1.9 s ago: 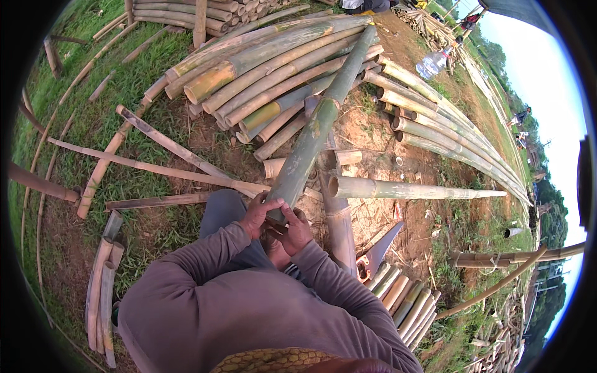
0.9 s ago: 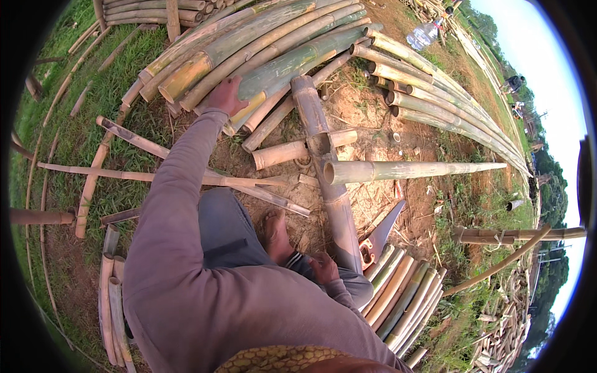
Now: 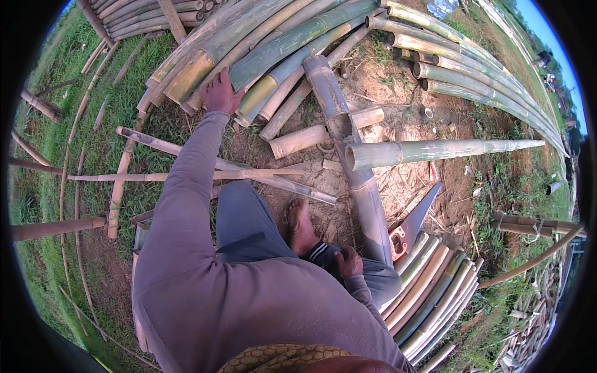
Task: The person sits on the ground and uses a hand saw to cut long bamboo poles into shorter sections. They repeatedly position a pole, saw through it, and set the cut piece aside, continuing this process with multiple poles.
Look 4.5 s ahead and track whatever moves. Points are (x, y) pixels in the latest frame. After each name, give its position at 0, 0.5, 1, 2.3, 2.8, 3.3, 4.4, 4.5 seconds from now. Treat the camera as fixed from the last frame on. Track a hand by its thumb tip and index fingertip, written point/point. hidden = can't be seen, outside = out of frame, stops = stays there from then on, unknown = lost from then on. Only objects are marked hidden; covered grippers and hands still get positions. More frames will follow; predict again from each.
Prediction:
short green bamboo pole: (294, 41) (293, 57) (254, 59) stops
long green bamboo pole: (438, 149) (438, 149) (465, 156) (223, 163) (241, 153) (243, 135) (220, 128) (220, 128)
thin bamboo measuring strip: (173, 176) (173, 176) (173, 176) (173, 176) (173, 176) (184, 177) (166, 168) (165, 166)
left hand: (244, 91)/(226, 67) (261, 103)/(249, 74) (349, 172)/(358, 139) (143, 163)/(149, 157) (127, 169)/(136, 162) (152, 148)/(149, 161) (162, 158)/(166, 158) (165, 155)/(169, 156)
right hand: (335, 253)/(342, 248) (332, 250)/(339, 244) (328, 245)/(335, 238) (360, 154)/(336, 155) (318, 132)/(308, 134) (278, 186)/(280, 164) (308, 165)/(306, 149) (310, 163)/(309, 147)

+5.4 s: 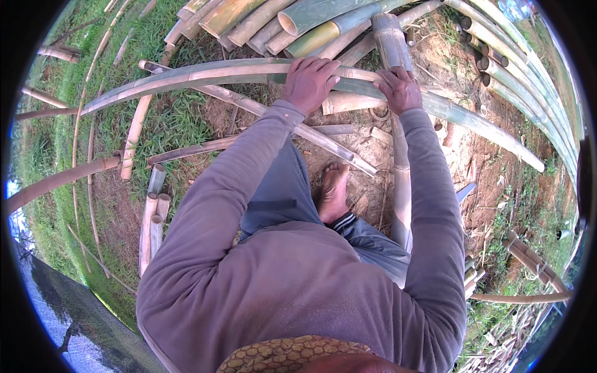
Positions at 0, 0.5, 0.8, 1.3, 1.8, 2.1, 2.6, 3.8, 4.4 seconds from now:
long green bamboo pole: (312, 79) (348, 80) (386, 86) (373, 81) (359, 80) (357, 81) (355, 82) (348, 78) (366, 83)
thin bamboo measuring strip: (229, 71) (257, 67) (286, 64) (266, 66) (255, 66) (255, 67) (252, 68) (248, 106) (232, 125)
hand saw with orange handle: (465, 192) (465, 192) (450, 224) (448, 216) (451, 223) (400, 212) (397, 211) (447, 230) (472, 217)
left hand: (336, 80)/(336, 66) (332, 79)/(336, 69) (326, 74)/(330, 63) (323, 74)/(327, 64) (328, 74)/(332, 68) (337, 74)/(335, 72) (332, 74)/(331, 74) (326, 117)/(334, 104) (348, 92)/(359, 68)
right hand: (375, 85)/(378, 73) (427, 193)/(437, 199) (415, 214)/(416, 222) (408, 211)/(412, 217) (406, 239)/(422, 232) (362, 232)/(380, 219) (362, 229)/(381, 217) (389, 249)/(410, 245) (425, 248)/(445, 246)

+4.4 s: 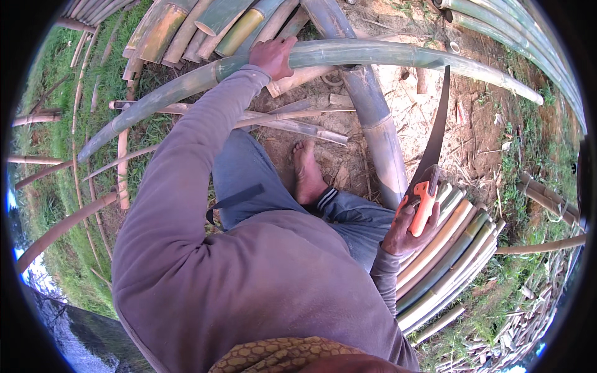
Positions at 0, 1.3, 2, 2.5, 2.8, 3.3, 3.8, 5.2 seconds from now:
long green bamboo pole: (303, 53) (320, 51) stops
hand saw with orange handle: (432, 154) (406, 115) (401, 88) (397, 56) (403, 130) (401, 103) (397, 72) (401, 102)
left hand: (291, 69)/(292, 42) (379, 44)/(358, 34) (380, 49)/(360, 33) (308, 65)/(302, 42) stops
right hand: (413, 208)/(439, 202) (416, 161)/(423, 147) (412, 139)/(419, 127) (413, 92)/(416, 85) (411, 183)/(420, 168) (413, 154)/(420, 141) (408, 117)/(415, 107) (412, 150)/(419, 138)

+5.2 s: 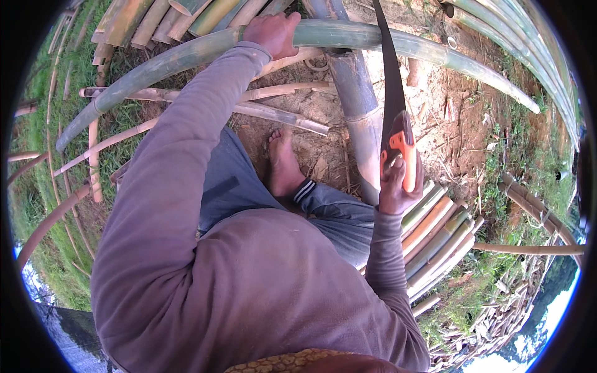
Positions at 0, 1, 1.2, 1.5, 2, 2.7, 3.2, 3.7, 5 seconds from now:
hand saw with orange handle: (394, 98) (393, 126) (393, 56) (392, 113) (390, 80) (390, 126) (389, 115) (398, 103) (407, 104)
right hand: (402, 152)/(410, 138) (396, 183)/(410, 167) (405, 104)/(411, 96) (397, 165)/(406, 152) (399, 128)/(407, 118) (394, 180)/(405, 166) (394, 163)/(405, 150) (402, 154)/(412, 141) (421, 159)/(425, 150)

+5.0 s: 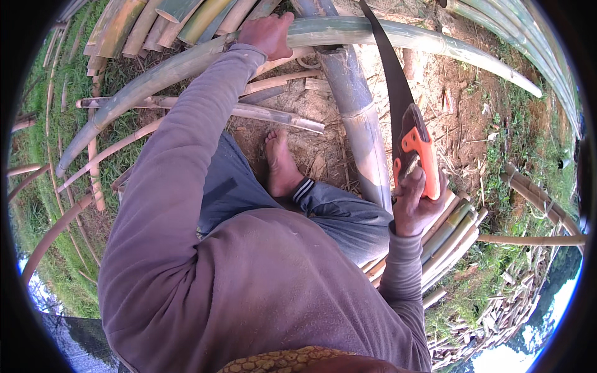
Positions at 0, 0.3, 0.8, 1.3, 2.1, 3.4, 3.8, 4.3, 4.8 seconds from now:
hand saw with orange handle: (401, 98) (391, 60) (394, 54) (389, 28) (400, 109) (418, 138) (400, 143) (406, 175) (402, 71)
left hand: (285, 47)/(283, 25) (284, 50)/(285, 24) (284, 47)/(287, 17) (285, 47)/(291, 15) (284, 49)/(287, 21) (285, 52)/(291, 19) (286, 49)/(287, 18) stops
right hand: (417, 153)/(421, 144) (405, 99)/(407, 98) (403, 88)/(410, 87) (402, 59)/(402, 64) (412, 161)/(413, 157) (409, 206)/(415, 198) (392, 198)/(406, 191) (397, 247)/(404, 229) (390, 114)/(398, 110)

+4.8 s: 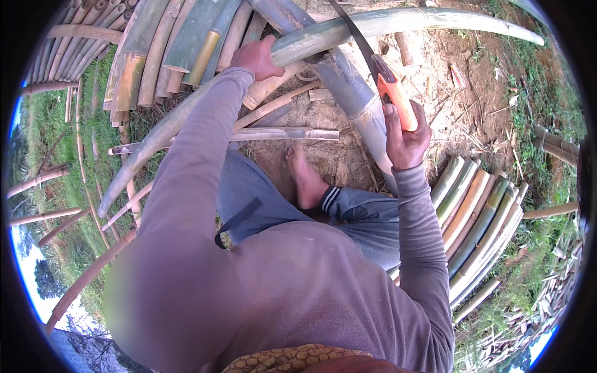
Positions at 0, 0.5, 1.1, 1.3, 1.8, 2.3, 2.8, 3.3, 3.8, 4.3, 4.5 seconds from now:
long green bamboo pole: (285, 49) (286, 51) (288, 50) (286, 51) (281, 51) (279, 52) (232, 71) (184, 115) (177, 125) (219, 132) (269, 85)
hand saw with orange handle: (371, 58) (375, 82) (363, 53) (359, 50) (365, 42) (388, 108) (420, 91) (447, 129) (444, 150) stops
left hand: (280, 72)/(272, 43) (279, 72)/(273, 45) (280, 71)/(276, 40) (277, 73)/(273, 45) (280, 69)/(269, 41) (277, 72)/(267, 47) (278, 74)/(270, 43) (195, 125)/(177, 134) (149, 141)/(160, 139) (205, 144)/(210, 125) (288, 111)/(290, 90)
right hand: (386, 105)/(395, 98) (394, 128)/(398, 125) (383, 95)/(388, 95) (380, 95)/(384, 94) (367, 76)/(379, 72) (389, 151)/(404, 134) (406, 126)/(428, 116) (411, 120)/(433, 108) (342, 66)/(330, 31) (470, 198)/(492, 184) (470, 255)/(495, 248)

